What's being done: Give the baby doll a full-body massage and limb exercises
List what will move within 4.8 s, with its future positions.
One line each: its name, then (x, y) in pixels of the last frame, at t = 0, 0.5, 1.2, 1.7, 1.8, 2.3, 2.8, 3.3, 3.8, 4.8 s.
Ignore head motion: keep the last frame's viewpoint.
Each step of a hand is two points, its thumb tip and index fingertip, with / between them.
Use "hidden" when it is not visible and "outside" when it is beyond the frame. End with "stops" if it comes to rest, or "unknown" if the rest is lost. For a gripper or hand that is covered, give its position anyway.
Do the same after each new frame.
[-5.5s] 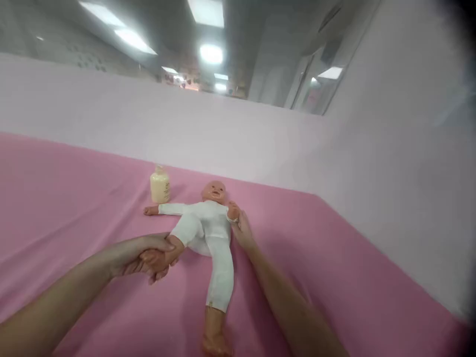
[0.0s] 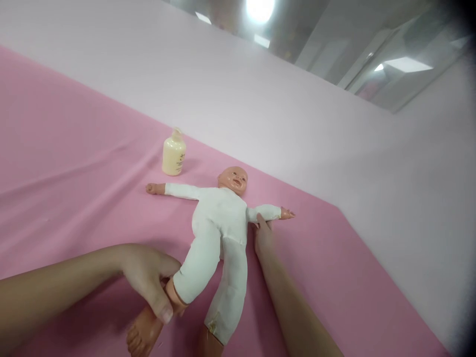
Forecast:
left hand: (158, 336)/(174, 318) (194, 224)/(185, 259) (194, 233)/(191, 268) (120, 356)/(163, 337) (118, 356)/(149, 343) (115, 346)/(155, 337) (189, 215)/(188, 247) (193, 220)/(191, 247) (188, 261)/(188, 301) (147, 333)/(167, 331)

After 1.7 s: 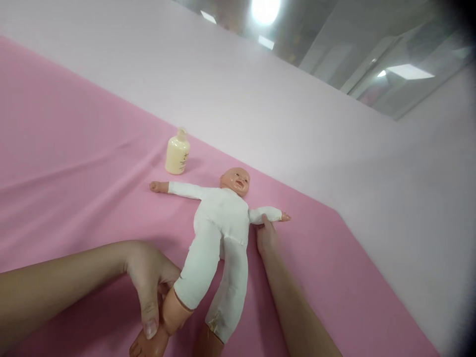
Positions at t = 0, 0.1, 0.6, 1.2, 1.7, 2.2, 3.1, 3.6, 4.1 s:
left hand: (129, 352)/(168, 335) (127, 354)/(155, 341) (123, 343)/(161, 335) (194, 215)/(192, 247) (198, 221)/(195, 247) (194, 261)/(192, 301) (154, 331)/(172, 329) unknown
right hand: (264, 213)/(262, 208) (264, 213)/(261, 210) (265, 214)/(263, 209) (249, 221)/(247, 210) (245, 224)/(243, 209) (268, 216)/(275, 206) unknown

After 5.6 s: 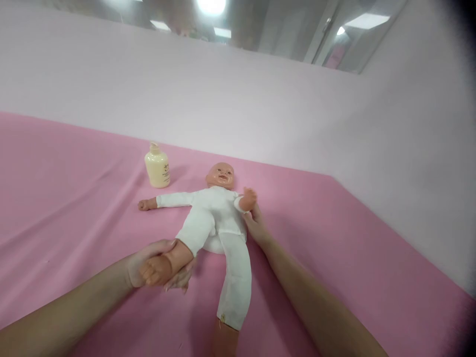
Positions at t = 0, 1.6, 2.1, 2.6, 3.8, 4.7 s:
left hand: (177, 239)/(180, 270) (163, 353)/(181, 328) (162, 353)/(179, 331) (179, 244)/(188, 275) (157, 309)/(181, 329) (134, 341)/(176, 335)

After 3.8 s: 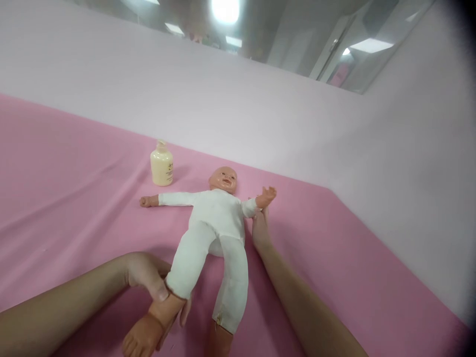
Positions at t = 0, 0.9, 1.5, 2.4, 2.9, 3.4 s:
left hand: (162, 301)/(180, 324) (138, 329)/(175, 328) (183, 224)/(183, 248) (159, 304)/(182, 304) (157, 342)/(173, 337) (139, 308)/(162, 322)
right hand: (256, 207)/(255, 197) (257, 207)/(268, 198) (239, 218)/(230, 208) (250, 209)/(259, 197) (255, 210)/(258, 203) (258, 209)/(263, 199)

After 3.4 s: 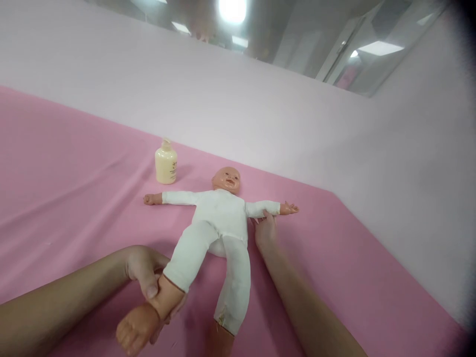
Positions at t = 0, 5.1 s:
left hand: (147, 306)/(168, 321) (180, 238)/(178, 262)
right hand: (263, 210)/(268, 200) (250, 211)/(250, 203)

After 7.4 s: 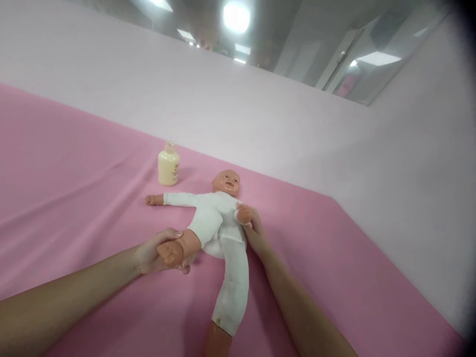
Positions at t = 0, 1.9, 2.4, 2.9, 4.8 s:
left hand: (183, 233)/(187, 253) (141, 311)/(181, 305) unknown
right hand: (241, 218)/(241, 210) (261, 211)/(261, 208) (240, 222)/(237, 212) (240, 224)/(235, 212) (245, 218)/(245, 208)

